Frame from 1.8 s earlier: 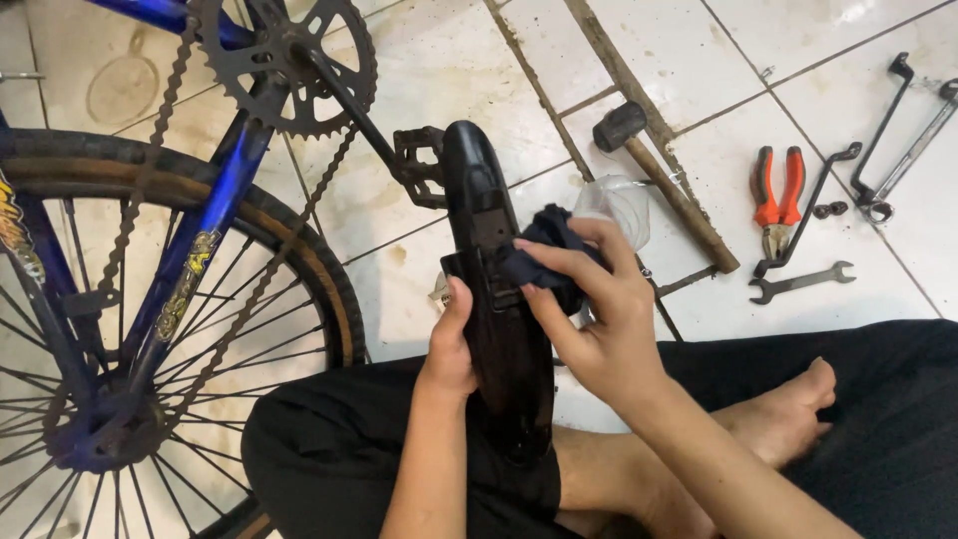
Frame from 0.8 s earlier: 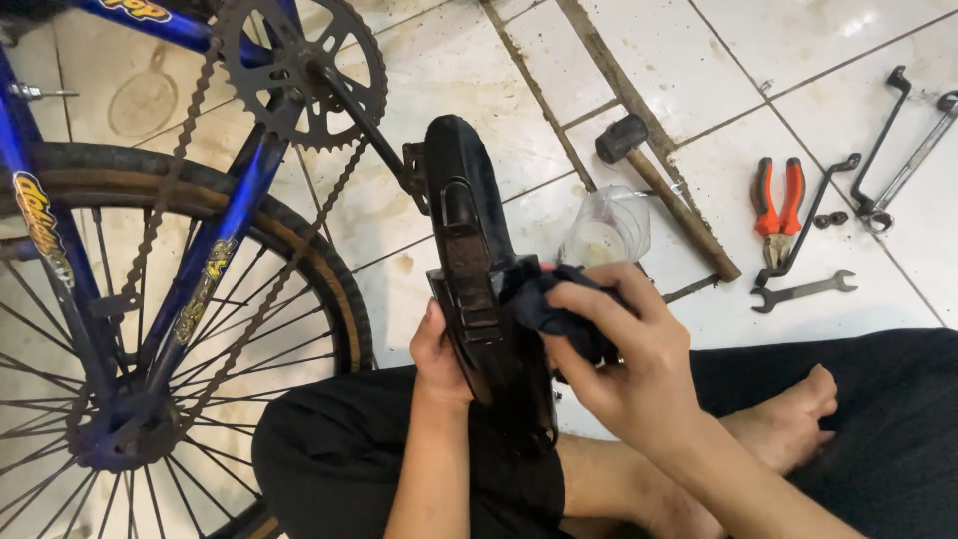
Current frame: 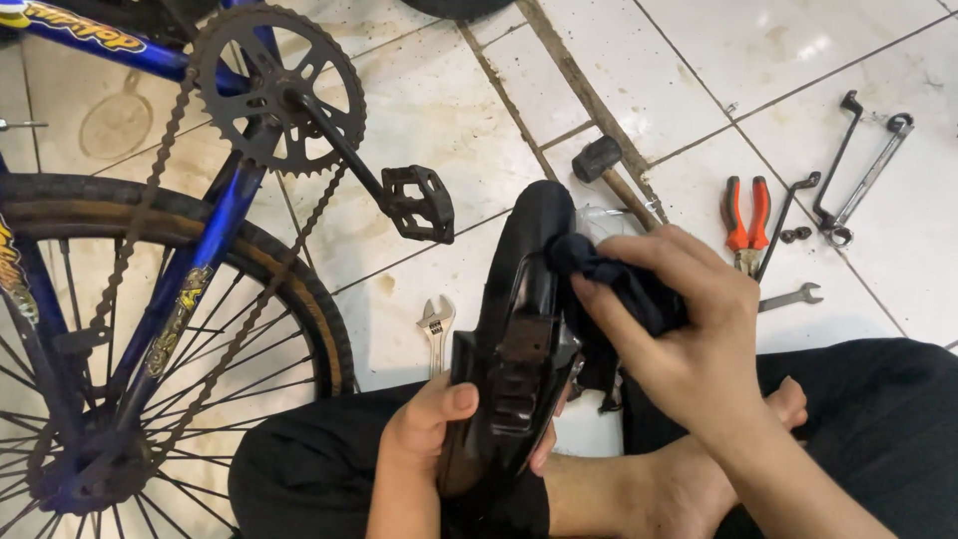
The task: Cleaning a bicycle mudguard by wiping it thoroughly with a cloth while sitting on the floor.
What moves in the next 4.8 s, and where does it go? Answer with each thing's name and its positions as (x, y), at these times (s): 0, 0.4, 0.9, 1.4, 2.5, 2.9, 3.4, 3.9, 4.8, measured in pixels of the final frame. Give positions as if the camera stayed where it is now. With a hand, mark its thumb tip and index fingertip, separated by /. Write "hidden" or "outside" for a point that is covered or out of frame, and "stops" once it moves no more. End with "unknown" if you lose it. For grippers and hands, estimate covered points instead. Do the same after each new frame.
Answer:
black plastic mudguard: (516, 352) (512, 349) (539, 352) (551, 357) (572, 331) (548, 334) (527, 327) (530, 326) (506, 326)
dark navy cloth: (621, 287) (601, 267) (633, 215) (594, 233) (595, 186) (624, 258) (560, 319) (577, 292) (532, 446)
left hand: (465, 402)/(550, 360) (480, 369)/(551, 362) (532, 371)/(556, 389) (564, 376)/(572, 376) (523, 330)/(559, 322) (486, 309)/(520, 308) (489, 303)/(523, 280) (510, 304)/(528, 267) (514, 299)/(539, 300)
right hand: (590, 291)/(601, 259) (579, 270)/(588, 236) (606, 212)/(631, 142) (621, 259)/(576, 252) (632, 221)/(584, 240) (622, 283)/(582, 252) (566, 348)/(530, 309) (580, 308)/(560, 272) (543, 485)/(509, 443)

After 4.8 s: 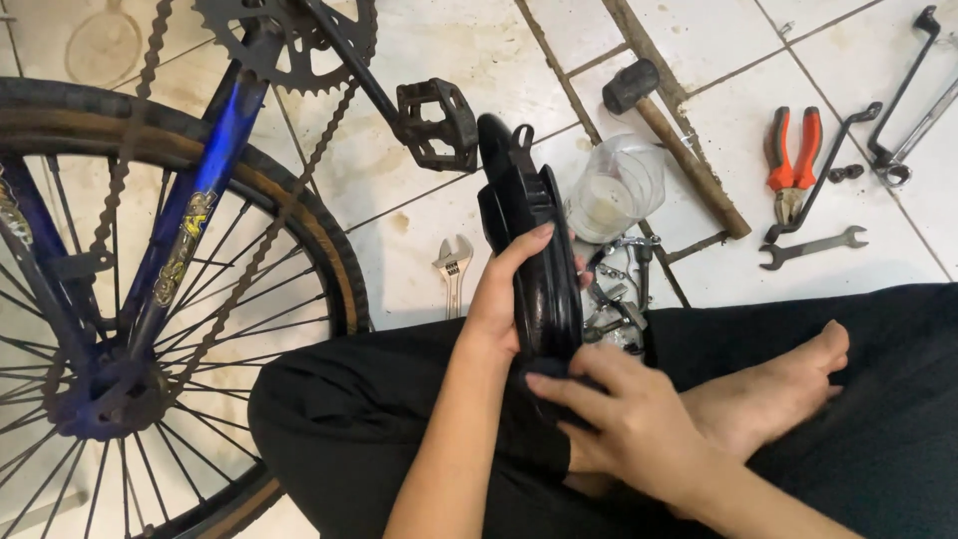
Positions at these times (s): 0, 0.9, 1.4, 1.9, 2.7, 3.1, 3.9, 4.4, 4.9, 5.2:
black plastic mudguard: (531, 262) (547, 238) (572, 265) (579, 255) (523, 239) (521, 229) (539, 224) (556, 212) (540, 214) (536, 227)
dark navy cloth: (557, 386) (629, 288) (627, 343) (639, 271) (591, 397) (544, 277) (557, 291) (614, 309) (592, 353) (598, 240)
left hand: (542, 232)/(568, 235) (541, 309)/(553, 236) (541, 345)/(576, 262) (605, 320)/(583, 200) (504, 243)/(530, 212) (528, 238)/(517, 204) (549, 230)/(536, 204) (580, 243)/(551, 198) (541, 238)/(535, 189) (530, 256)/(520, 210)
right hand: (567, 426)/(533, 383) (617, 294)/(598, 250) (615, 361)/(605, 318) (622, 257)/(608, 242) (581, 408)/(579, 394) (542, 294)/(537, 263) (546, 295)/(544, 269) (589, 312)/(585, 285) (576, 365)/(563, 344) (582, 246)/(586, 214)

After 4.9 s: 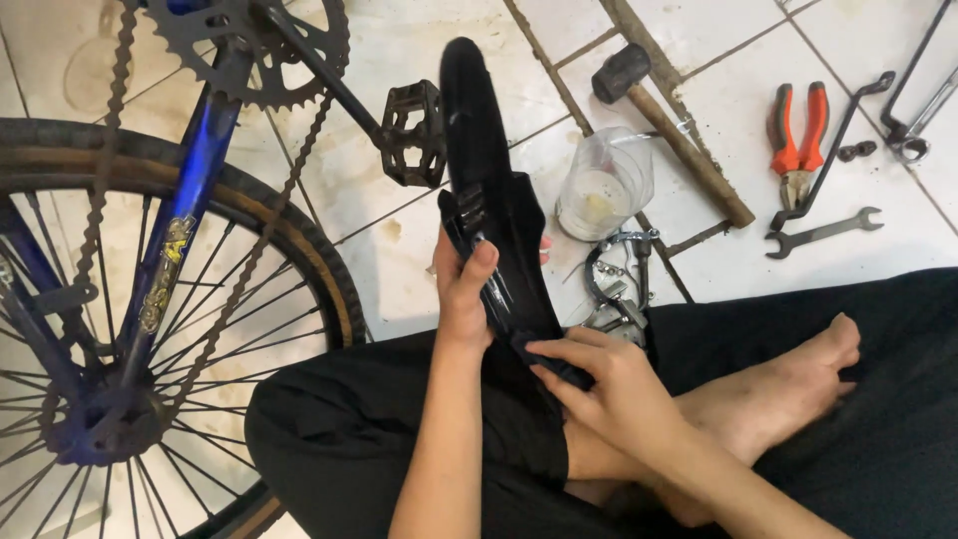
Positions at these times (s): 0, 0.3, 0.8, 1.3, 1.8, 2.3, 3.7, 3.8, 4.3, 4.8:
black plastic mudguard: (495, 225) (499, 235) (480, 239) (484, 245) (497, 269) (502, 270) (486, 246) (487, 246) (489, 235) (500, 232)
dark navy cloth: (560, 364) (548, 251) (517, 334) (496, 241) (508, 278) (480, 304) (548, 356) (555, 353) (585, 359) (553, 346)
left hand: (494, 251)/(493, 197) (490, 267)/(485, 218) (489, 257)/(464, 196) (488, 264)/(479, 240) (462, 262)/(473, 234) (425, 262)/(475, 236) (477, 244)/(438, 198) (483, 257)/(449, 198) (510, 237)/(497, 233) (511, 230)/(483, 227)
right hand: (544, 378)/(530, 356) (530, 258)/(534, 225) (513, 356)/(504, 320) (484, 261)/(474, 216) (495, 286)/(495, 262) (473, 317)/(465, 290) (550, 371)/(538, 354) (561, 368)/(537, 347) (575, 363)/(563, 341) (559, 360)/(539, 339)

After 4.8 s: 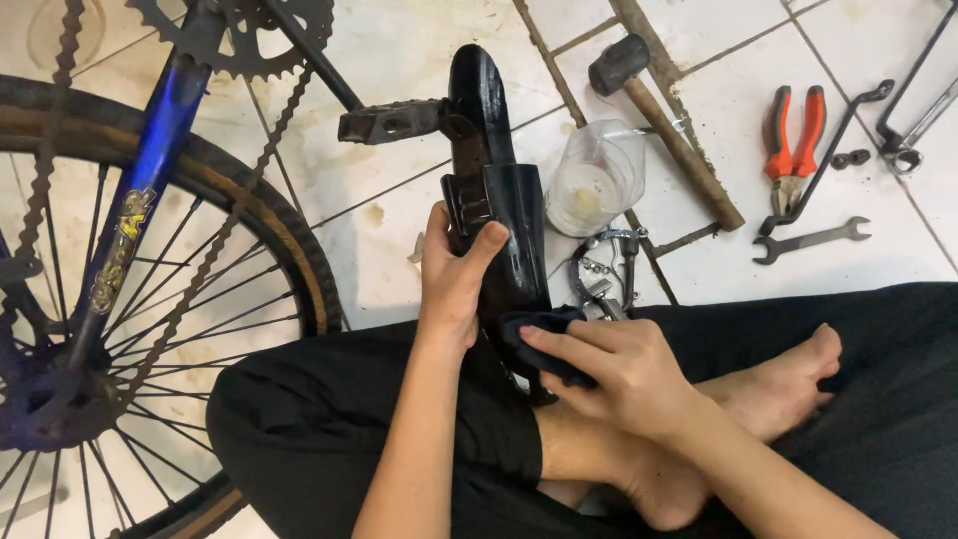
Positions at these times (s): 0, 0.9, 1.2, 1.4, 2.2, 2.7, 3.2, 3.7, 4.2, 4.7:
black plastic mudguard: (497, 222) (530, 230) (513, 243) (507, 248) (462, 211) stops
dark navy cloth: (542, 341) (609, 273) (697, 262) (703, 247) (659, 270) (655, 276) (674, 276) (647, 264) (651, 248) (614, 257)
curved black brake caliper arm: (583, 264) (583, 264) (583, 264) (583, 264) (583, 264) (583, 248) (597, 245) (579, 246) (567, 233) (520, 232)
left hand: (508, 220)/(480, 215) (535, 219)/(521, 233) (559, 210)/(510, 224) (558, 201)/(510, 212) (604, 268)/(579, 263) (601, 274)/(588, 280) (612, 266)/(606, 280) (576, 258)/(600, 262) (536, 221)/(565, 233) (464, 209)/(499, 207)
right hand: (547, 356)/(528, 334) (592, 260)/(590, 233) (710, 237)/(709, 228) (724, 222)/(713, 225) (656, 250)/(665, 244) (659, 266)/(661, 251) (674, 262)/(672, 248) (641, 277)/(636, 240) (655, 253)/(659, 223) (613, 257)/(610, 226)

